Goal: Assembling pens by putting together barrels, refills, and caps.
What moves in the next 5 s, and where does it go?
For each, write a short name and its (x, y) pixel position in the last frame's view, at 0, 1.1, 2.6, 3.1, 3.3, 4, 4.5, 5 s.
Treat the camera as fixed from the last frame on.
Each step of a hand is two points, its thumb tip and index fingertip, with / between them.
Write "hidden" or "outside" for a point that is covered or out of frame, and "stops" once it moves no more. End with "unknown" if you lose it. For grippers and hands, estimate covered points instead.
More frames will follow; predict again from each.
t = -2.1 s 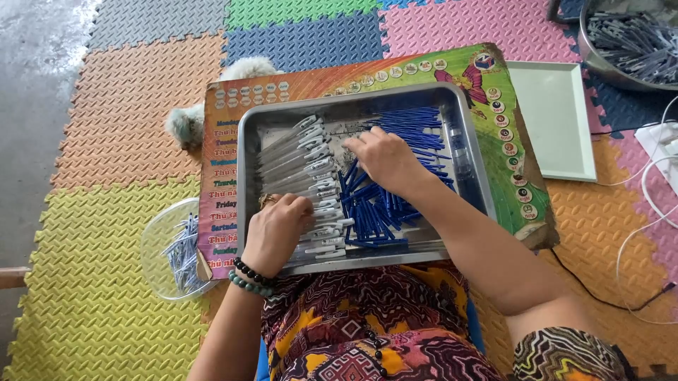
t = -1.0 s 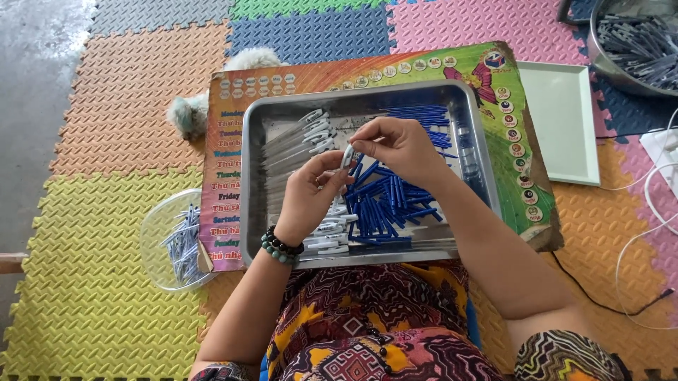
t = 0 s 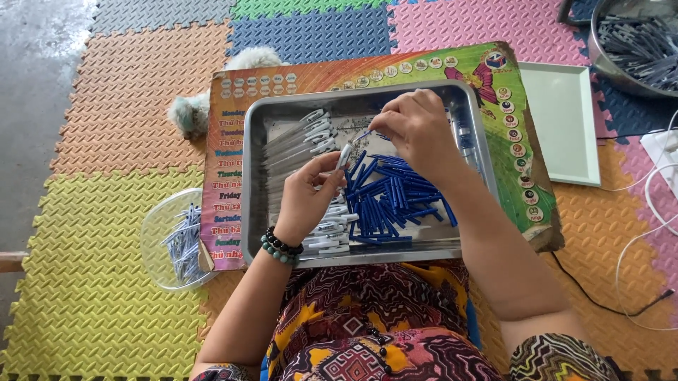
clear pen barrel with white clip: (339, 169) (327, 161) (327, 163) (330, 166) (330, 166) (338, 175) (330, 131) (336, 160)
thin blue ink refill: (368, 131) (333, 147) hidden hidden hidden (372, 109) (391, 93) (393, 101)
pile of short blue pen tubes: (390, 198) (389, 192) (380, 154) stops
left hand: (339, 173)/(341, 154) (330, 162)/(330, 143) (326, 162)/(323, 139) (329, 164)/(327, 138) (330, 164)/(329, 139) (340, 173)/(341, 143) (334, 132)/(345, 129) (330, 143)/(321, 116)
right hand: (376, 125)/(371, 122) (378, 239)/(353, 241) (365, 147)/(364, 149) (347, 134)/(332, 121) (344, 130)/(331, 120) (397, 76)/(395, 76) (414, 68)/(416, 67) (408, 73)/(410, 72)

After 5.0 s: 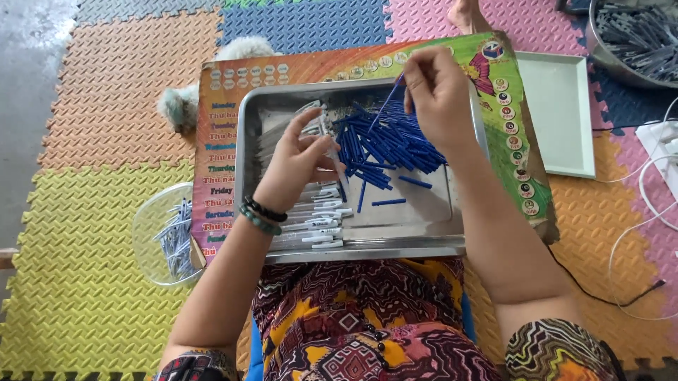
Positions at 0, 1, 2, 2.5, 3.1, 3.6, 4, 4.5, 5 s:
clear pen barrel with white clip: (333, 156) (340, 161) (350, 171) (348, 168) (347, 166) (348, 166) (348, 166) (348, 164) (344, 160)
thin blue ink refill: (391, 95) hidden (385, 107) (355, 143) hidden hidden hidden hidden hidden
short blue pen tube: hidden hidden (437, 73) (399, 96) (363, 118) (359, 119) (359, 120) (357, 124) (354, 124)
left hand: (326, 139)/(317, 111) (342, 157)/(337, 138) (355, 175)/(356, 152) (352, 170)/(349, 145) (351, 171)/(349, 144) (351, 170)/(348, 143) stops
right hand: (406, 67)/(408, 66) (352, 112)/(353, 112) (413, 59)/(414, 60) (369, 88)/(352, 85) (364, 103)/(358, 91) (358, 107)/(355, 84) (363, 111)/(365, 97) (357, 116)/(359, 106) (359, 118)/(356, 118)

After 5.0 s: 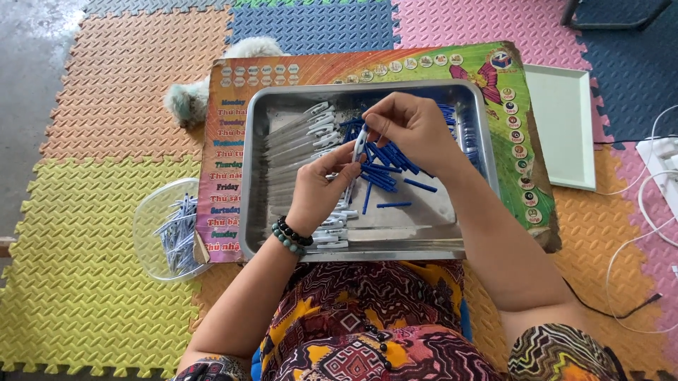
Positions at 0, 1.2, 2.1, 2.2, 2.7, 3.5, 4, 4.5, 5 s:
clear pen barrel with white clip: hidden hidden hidden hidden hidden (333, 122) (341, 144) (355, 155) (354, 155)
left hand: (356, 166)/(355, 141) (353, 171)/(357, 155) (163, 236)/(148, 224) (159, 207)/(145, 194) (303, 164)/(308, 153) (330, 145)/(330, 115) (335, 146)/(338, 133) (350, 161)/(354, 130) (351, 162)/(356, 129)
right hand: (371, 119)/(368, 119) (376, 117)/(374, 116) (388, 120)/(382, 115) (383, 124)/(378, 120) (381, 115)/(384, 112) (396, 112)/(396, 109) (389, 120)/(392, 117) (366, 107)/(370, 100) (366, 125)/(371, 123)

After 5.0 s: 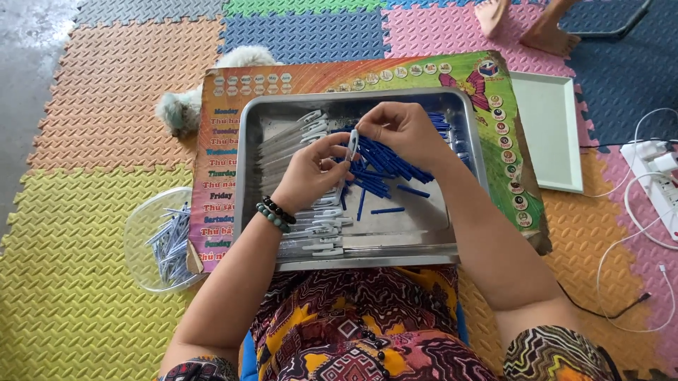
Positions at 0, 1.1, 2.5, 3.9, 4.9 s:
left hand: (344, 168)/(349, 135) (345, 161)/(349, 135) (342, 169)/(354, 148) (340, 158)/(337, 115) (348, 168)/(356, 140)
right hand: (359, 131)/(363, 129) (382, 117)/(377, 112) (388, 107)/(384, 110) (388, 149)/(388, 148) (373, 109)/(374, 94)

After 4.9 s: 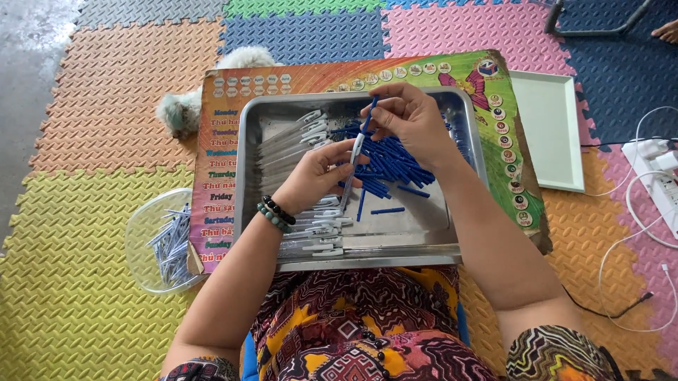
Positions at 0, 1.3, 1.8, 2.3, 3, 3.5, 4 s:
clear pen barrel with white clip: (352, 169) (352, 162) (352, 157) (352, 155) (352, 157) (333, 148) hidden
left hand: (348, 167)/(356, 139) (350, 163)/(359, 145) (348, 163)/(355, 149) (347, 163)/(353, 149) (348, 166)/(353, 149) (328, 161)/(335, 143) (154, 234)/(159, 235)
right hand: (373, 108)/(374, 92) (373, 115)/(374, 113) (375, 112)/(375, 109) (375, 114)/(375, 116) (374, 122)/(377, 127) (375, 117)/(377, 117) (356, 167)/(346, 157)

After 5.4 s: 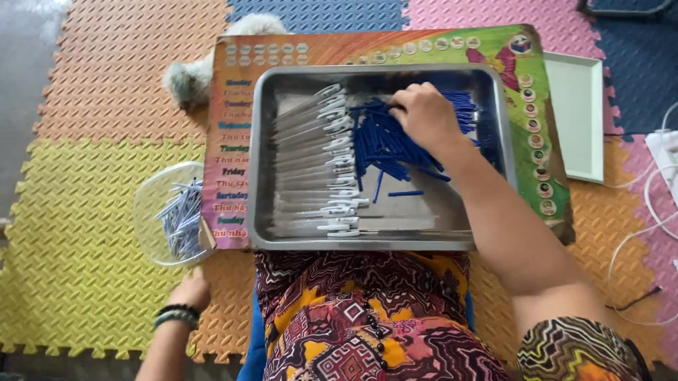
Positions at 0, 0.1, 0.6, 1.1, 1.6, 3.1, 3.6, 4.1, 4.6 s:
clear pen barrel with white clip: hidden hidden hidden hidden hidden (354, 127) (367, 139) (366, 139) (363, 155)
left hand: (209, 279)/(203, 266) (226, 263)/(212, 248) (251, 241)/(238, 249) (254, 242)/(232, 247) (241, 245)/(230, 247) (352, 137)/(351, 115) (371, 146)/(372, 115) (371, 147)/(370, 116) (369, 149)/(365, 124)
right hand: (395, 112)/(394, 108) (396, 114)/(395, 108) (399, 116)/(399, 109) (394, 119)/(394, 113) (401, 115)/(403, 113) (397, 84)/(408, 74) (384, 94)/(394, 88) (386, 104)/(388, 102) (443, 133)/(442, 131)

